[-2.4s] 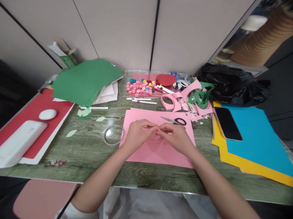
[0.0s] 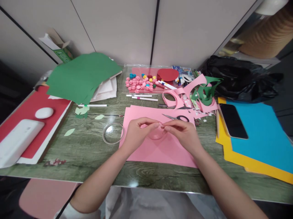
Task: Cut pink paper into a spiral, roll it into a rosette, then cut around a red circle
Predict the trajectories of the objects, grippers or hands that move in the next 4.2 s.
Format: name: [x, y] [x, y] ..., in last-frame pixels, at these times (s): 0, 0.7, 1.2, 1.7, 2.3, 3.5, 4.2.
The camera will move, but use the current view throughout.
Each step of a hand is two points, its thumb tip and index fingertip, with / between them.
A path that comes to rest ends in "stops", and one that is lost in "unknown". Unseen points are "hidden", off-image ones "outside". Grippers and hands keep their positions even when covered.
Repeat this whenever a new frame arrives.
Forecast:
left hand: [159, 125]/[159, 124] [158, 125]/[159, 124] [158, 125]/[159, 124] [159, 125]/[159, 124] [159, 125]/[159, 124] [161, 127]/[161, 126] [163, 129]/[162, 129]
right hand: [164, 128]/[162, 127] [164, 130]/[164, 126] [165, 128]/[163, 126] [165, 128]/[163, 126] [165, 128]/[163, 127] [163, 128]/[165, 128] [163, 130]/[167, 131]

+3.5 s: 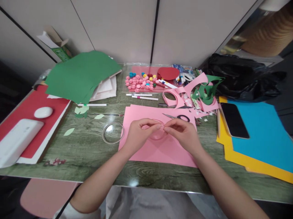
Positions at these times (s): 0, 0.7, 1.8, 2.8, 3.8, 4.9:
left hand: [162, 126]/[161, 126] [163, 128]/[163, 129] [165, 131]/[166, 138] [169, 141]/[172, 143] [166, 133]/[169, 137] [161, 129]/[166, 120]
right hand: [163, 128]/[165, 128] [163, 130]/[167, 131] [163, 134]/[171, 134] [165, 138]/[175, 134] [164, 135]/[172, 133] [169, 126]/[164, 125]

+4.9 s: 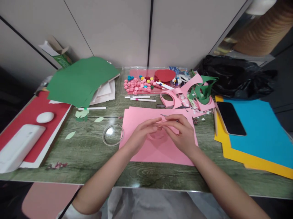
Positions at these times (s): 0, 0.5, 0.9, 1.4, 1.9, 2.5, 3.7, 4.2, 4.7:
left hand: [158, 129]/[163, 120] [163, 133]/[162, 123] [163, 134]/[162, 125] [161, 134]/[161, 125] [160, 131]/[160, 122] [163, 132]/[161, 122] [160, 131]/[159, 121] [163, 133]/[161, 122] [164, 135]/[163, 124]
right hand: [166, 126]/[161, 125] [163, 129]/[163, 130] [162, 130]/[163, 133] [162, 131]/[161, 133] [162, 131]/[156, 128] [163, 129]/[161, 130] [163, 130]/[154, 127] [162, 130]/[161, 130] [161, 131]/[163, 134]

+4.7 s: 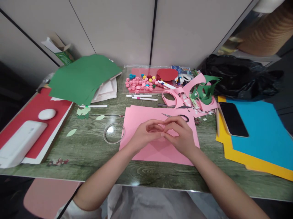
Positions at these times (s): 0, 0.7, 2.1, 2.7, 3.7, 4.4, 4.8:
left hand: [166, 134]/[165, 123] [162, 132]/[162, 121] [161, 130]/[161, 119] [163, 129]/[162, 120] [161, 131]/[161, 121] [161, 129]/[160, 118] [164, 131]/[162, 120]
right hand: [162, 130]/[165, 133] [164, 130]/[157, 129] [164, 131]/[160, 129] [164, 128]/[161, 127] [162, 130]/[160, 130] [163, 129]/[155, 126] [164, 127]/[160, 127]

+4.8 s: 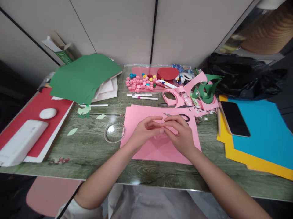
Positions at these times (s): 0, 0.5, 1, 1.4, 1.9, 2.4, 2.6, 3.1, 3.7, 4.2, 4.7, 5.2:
right hand: [165, 127]/[161, 126] [161, 129]/[165, 131] [163, 130]/[158, 128] [163, 128]/[160, 128] [162, 130]/[165, 133] [162, 129]/[158, 128] [163, 128]/[156, 126] [161, 129]/[165, 131] [163, 129]/[161, 128] [164, 129]/[159, 128] [162, 128]/[161, 128] [160, 130]/[166, 132]

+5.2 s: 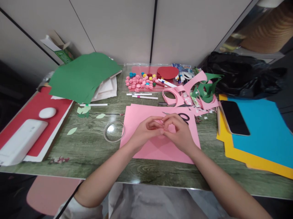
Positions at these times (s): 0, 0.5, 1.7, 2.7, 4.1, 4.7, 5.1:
left hand: [166, 131]/[164, 120] [161, 130]/[162, 118] [165, 131]/[164, 119] [163, 129]/[162, 119] [164, 129]/[161, 118] [161, 127]/[160, 117] [161, 127]/[159, 117]
right hand: [160, 129]/[165, 131] [160, 129]/[161, 129] [161, 129]/[164, 131] [163, 127]/[161, 128] [162, 127]/[162, 128] [163, 128]/[160, 127] [162, 127]/[153, 124]

